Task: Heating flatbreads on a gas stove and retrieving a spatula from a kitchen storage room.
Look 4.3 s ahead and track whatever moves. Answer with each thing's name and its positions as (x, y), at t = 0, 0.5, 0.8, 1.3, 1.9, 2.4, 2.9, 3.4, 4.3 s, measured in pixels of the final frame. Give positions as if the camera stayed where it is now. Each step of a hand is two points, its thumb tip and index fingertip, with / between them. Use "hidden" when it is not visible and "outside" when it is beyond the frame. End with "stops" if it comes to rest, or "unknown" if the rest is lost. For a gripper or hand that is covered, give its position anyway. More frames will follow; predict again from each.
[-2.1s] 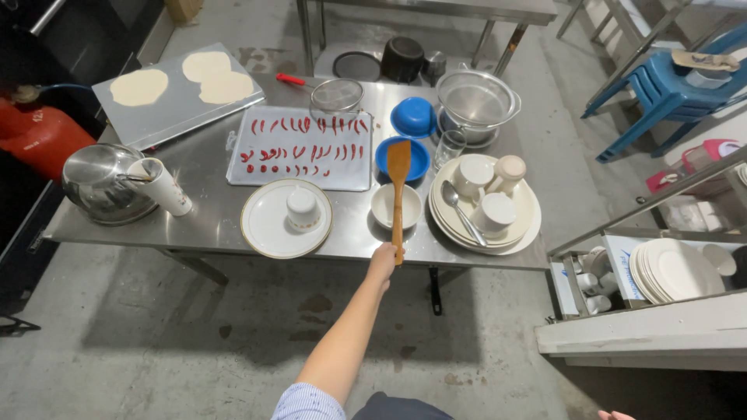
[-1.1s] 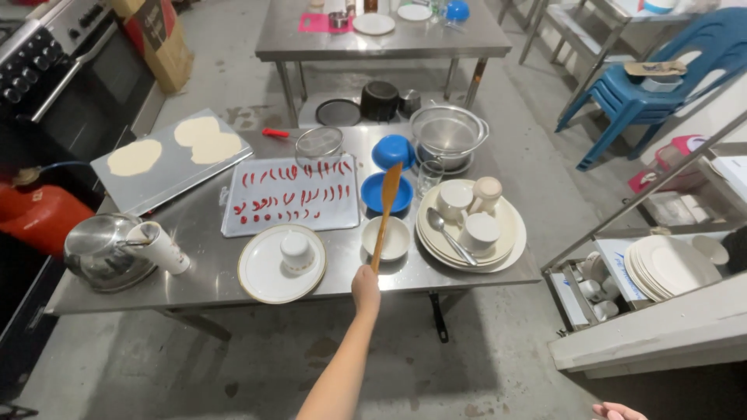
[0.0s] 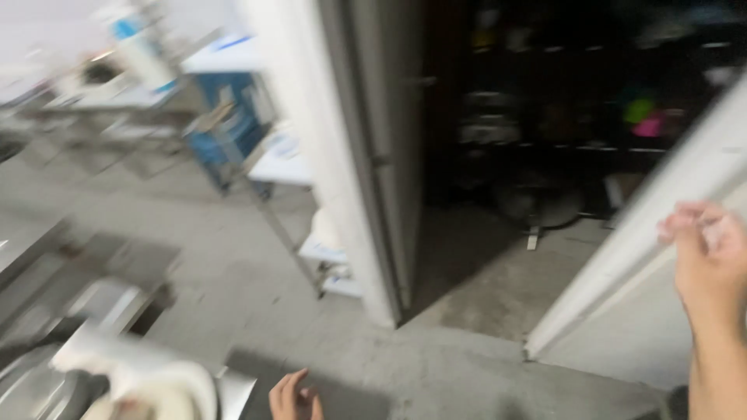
left hand: (315, 384)/(308, 368) (478, 247)/(477, 231) (541, 189)/(544, 170) (499, 154)/(502, 136) (509, 202)/(511, 188) (521, 183)/(525, 173) (527, 171)/(538, 166) (507, 172)/(518, 167) (573, 132)/(581, 128)

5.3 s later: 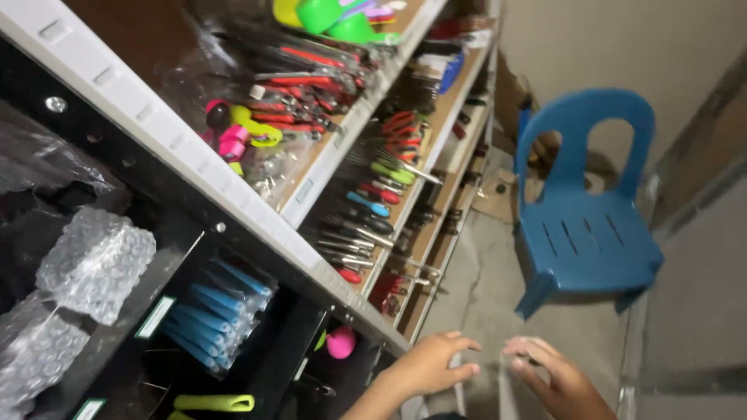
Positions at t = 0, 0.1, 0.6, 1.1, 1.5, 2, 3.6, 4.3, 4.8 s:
left hand: (477, 372)/(479, 349) (485, 365)/(487, 341) (504, 319)/(495, 301) (529, 323)/(520, 314) (539, 306)/(536, 296) (546, 314)/(544, 306) (390, 229)/(398, 227) (384, 234)/(381, 238) (371, 242)/(359, 251)
right hand: (519, 365)/(509, 353) (523, 353)/(513, 338) (535, 268)/(523, 264) (568, 261)/(555, 256) (576, 266)/(565, 262) (589, 272)/(578, 271) (567, 336)/(557, 339) (566, 335)/(556, 329) (571, 334)/(560, 332)

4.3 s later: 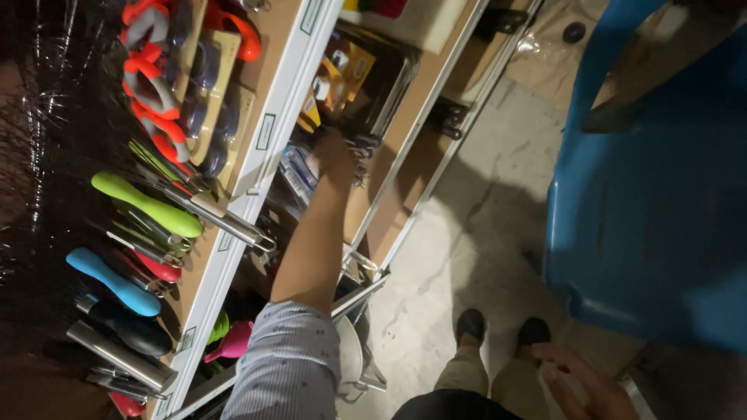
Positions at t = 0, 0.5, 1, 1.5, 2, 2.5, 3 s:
black slotted spatula: hidden hidden (408, 221) (438, 273) (324, 324) outside outside
left hand: (339, 136)/(338, 138) (321, 148)/(308, 158) (408, 296)/(415, 302) outside/(428, 398) outside outside outside
right hand: (549, 377)/(541, 357) (559, 372)/(548, 354) (539, 368)/(528, 351) (433, 386)/(422, 371) (400, 396)/(391, 378) outside outside

